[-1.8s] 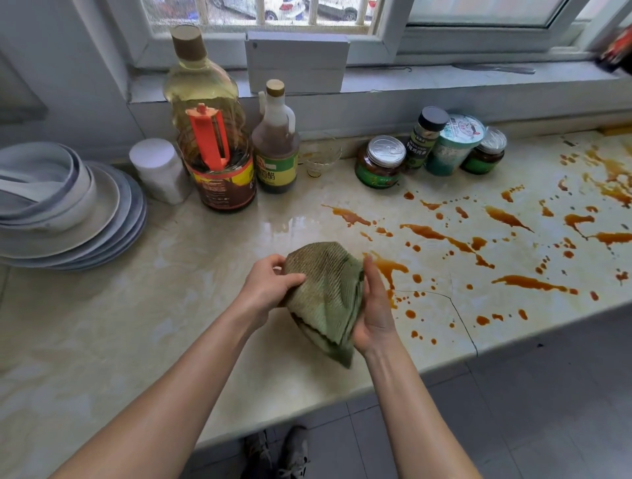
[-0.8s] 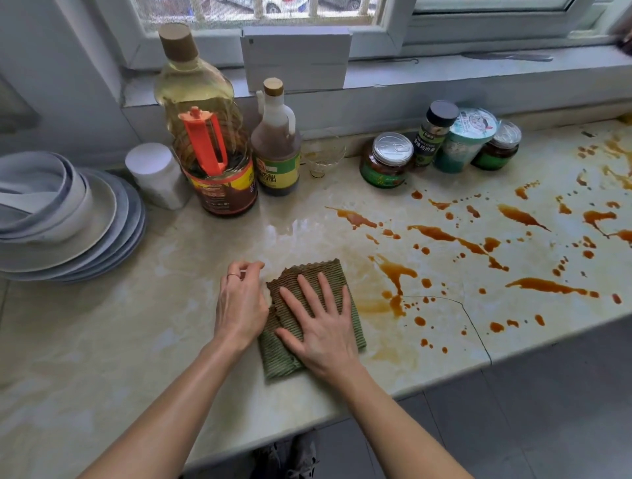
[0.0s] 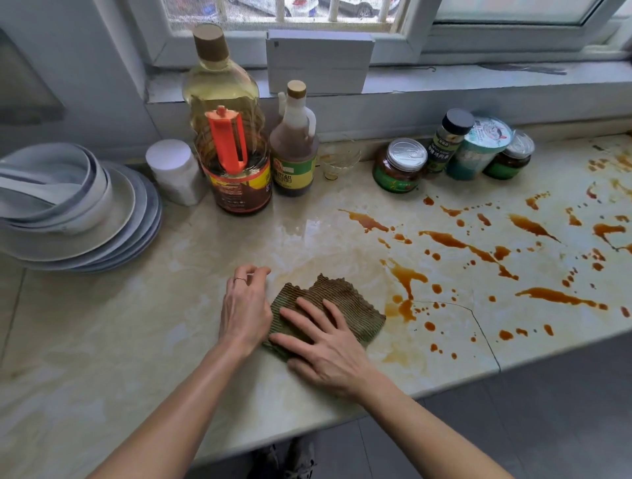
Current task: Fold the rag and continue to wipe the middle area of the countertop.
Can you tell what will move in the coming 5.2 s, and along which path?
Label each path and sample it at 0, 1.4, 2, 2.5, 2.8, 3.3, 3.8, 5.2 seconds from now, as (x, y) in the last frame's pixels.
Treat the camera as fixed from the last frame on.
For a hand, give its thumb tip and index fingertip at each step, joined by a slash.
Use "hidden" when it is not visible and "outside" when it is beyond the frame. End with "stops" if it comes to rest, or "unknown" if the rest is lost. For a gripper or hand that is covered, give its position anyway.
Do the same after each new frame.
olive green rag: (326, 318) (376, 341) (420, 338) (434, 328) (402, 333) (432, 309) (406, 290) (338, 254)
left hand: (257, 292)/(266, 269) (286, 300)/(299, 278) (316, 314)/(327, 276) (315, 314)/(328, 274) (312, 316)/(328, 274) (308, 317)/(326, 274) (311, 318)/(328, 275) (290, 263)/(288, 244)
right hand: (291, 357)/(276, 331) (339, 351)/(338, 314) (388, 348)/(379, 317) (406, 334)/(395, 308) (374, 360)/(359, 327) (404, 311)/(397, 287) (377, 290)/(376, 264) (298, 255)/(295, 236)

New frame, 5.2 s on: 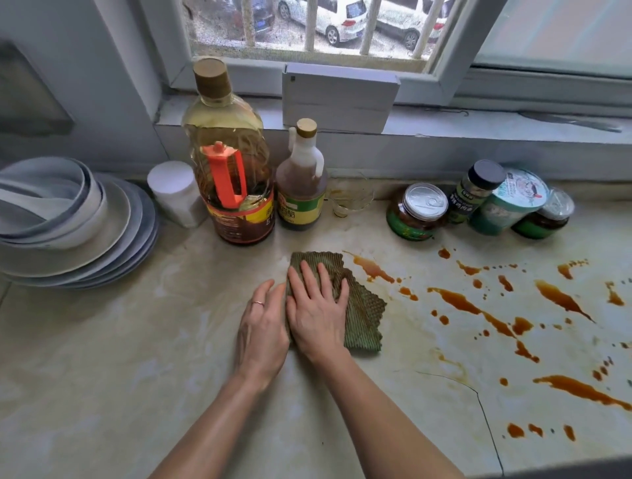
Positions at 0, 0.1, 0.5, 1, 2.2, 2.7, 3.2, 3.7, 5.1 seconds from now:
olive green rag: (334, 301) (338, 291) (354, 284) (370, 288) (431, 334) (440, 356) (431, 384) (448, 405) (527, 413)
left hand: (276, 309)/(280, 285) (279, 313)/(288, 282) (283, 313)/(294, 282) (288, 314)/(300, 283) (331, 326)/(343, 294) (333, 335)/(350, 299) (353, 335)/(351, 302) (373, 338)/(363, 303) (410, 358)/(400, 318)
right hand: (290, 297)/(292, 274) (297, 280)/(299, 257) (319, 267)/(330, 248) (335, 272)/(343, 252) (400, 319)/(398, 293) (408, 342)/(401, 316) (393, 375)/(385, 346) (402, 397)/(398, 364) (489, 407)/(470, 381)

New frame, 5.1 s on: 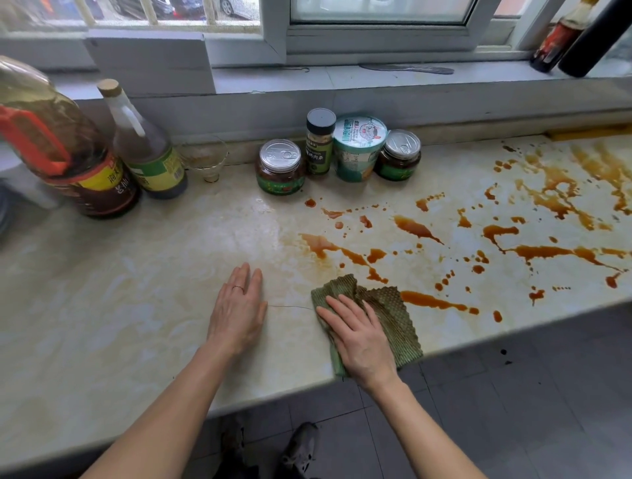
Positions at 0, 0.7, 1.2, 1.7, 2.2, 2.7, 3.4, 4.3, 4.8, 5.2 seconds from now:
olive green rag: (365, 324) (371, 321) (358, 311) (305, 282) (304, 280) (315, 262) (316, 268) (314, 233) (326, 221) (341, 236)
left hand: (263, 295)/(254, 262) (261, 297)/(254, 262) (261, 298)/(255, 263) (237, 285)/(244, 252) (234, 268)/(240, 238) (238, 270)/(243, 238) (234, 276)/(243, 242) (241, 260)/(251, 235) (252, 261)/(263, 231) (251, 258)/(261, 229)
right hand: (331, 324)/(322, 307) (340, 319)/(329, 300) (326, 308)/(319, 286) (265, 281)/(265, 259) (267, 282)/(266, 256) (282, 251)/(288, 234) (276, 259)/(279, 238) (286, 216)/(293, 205) (298, 202)/(307, 190) (321, 223)/(319, 209)

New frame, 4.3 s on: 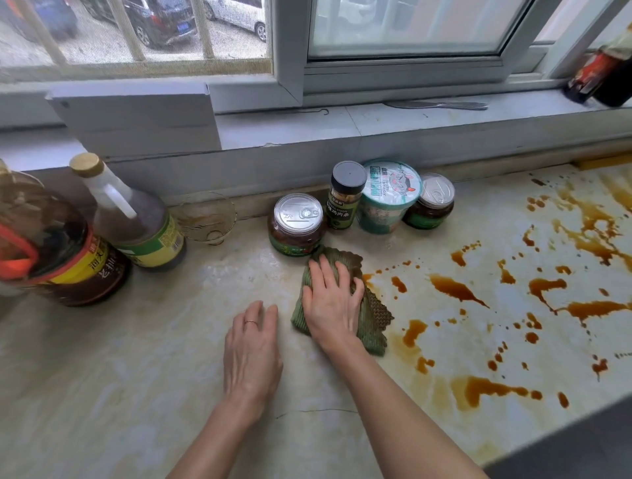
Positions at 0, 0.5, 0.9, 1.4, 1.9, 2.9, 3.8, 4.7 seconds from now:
olive green rag: (341, 303) (353, 285) (373, 305) (379, 335) (396, 359) (423, 385) (477, 409) (501, 372)
left hand: (260, 351)/(270, 315) (272, 347)/(282, 307) (271, 345)/(280, 304) (274, 347)/(280, 307) (278, 341)/(284, 299) (309, 350)/(312, 307) (353, 384)/(355, 339) (354, 383)/(354, 338)
right hand: (308, 286)/(313, 266) (320, 266)/(328, 246) (349, 291)/(344, 270) (350, 328)/(337, 301) (368, 349)/(352, 323) (396, 383)/(378, 354) (449, 452)/(430, 411) (463, 365)/(453, 341)

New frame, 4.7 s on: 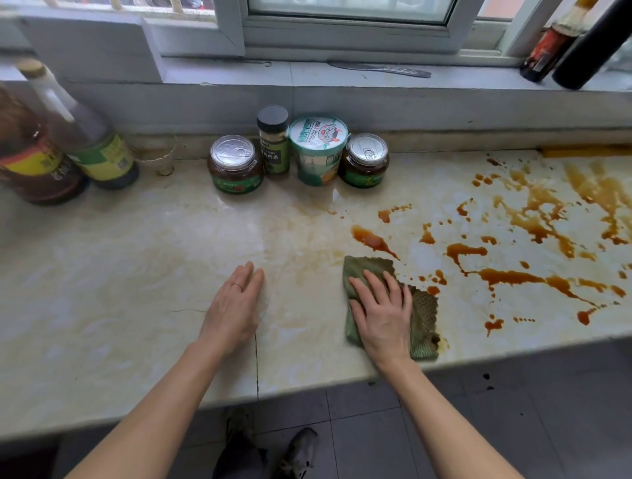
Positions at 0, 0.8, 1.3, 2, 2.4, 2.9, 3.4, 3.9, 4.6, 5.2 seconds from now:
olive green rag: (389, 310) (374, 293) (324, 269) (311, 261) (314, 233) (346, 252) (314, 216) (325, 226) (368, 256) (365, 276)
left hand: (249, 296)/(257, 260) (244, 297)/(257, 259) (244, 304)/(258, 267) (235, 257)/(239, 235) (241, 252)/(248, 230) (251, 250)/(258, 227) (256, 241)/(259, 216) (254, 239)/(261, 221) (253, 244)/(260, 224) (260, 249)/(260, 219)
right hand: (355, 299)/(356, 281) (343, 280)/(343, 262) (287, 265)/(286, 244) (257, 250)/(257, 234) (271, 216)/(275, 200) (306, 231)/(320, 205) (276, 199)/(287, 178) (290, 211)/(302, 193) (340, 239)/(347, 220) (335, 262)/(345, 239)

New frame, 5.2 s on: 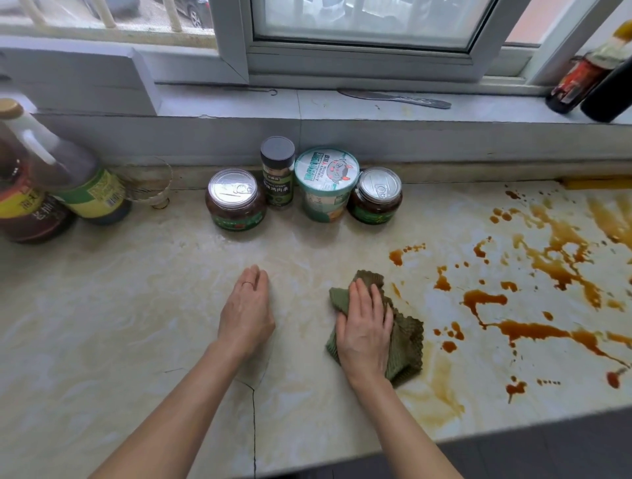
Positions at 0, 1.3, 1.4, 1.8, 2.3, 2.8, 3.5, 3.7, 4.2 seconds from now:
olive green rag: (375, 330) (389, 370) (405, 361) (421, 379) (431, 383) (439, 389) (467, 388) (497, 373) (454, 361)
left hand: (260, 299)/(261, 264) (285, 320)/(294, 279) (293, 327)/(303, 286) (328, 367)/(332, 321) (338, 374)/(336, 326) stops
right hand: (342, 313)/(353, 285) (352, 375)/(348, 335) (368, 359)/(368, 321) (387, 386)/(375, 347) (394, 401)/(381, 359) (394, 395)/(386, 355) (430, 400)/(408, 366) (463, 371)/(446, 336) (411, 354)/(400, 317)

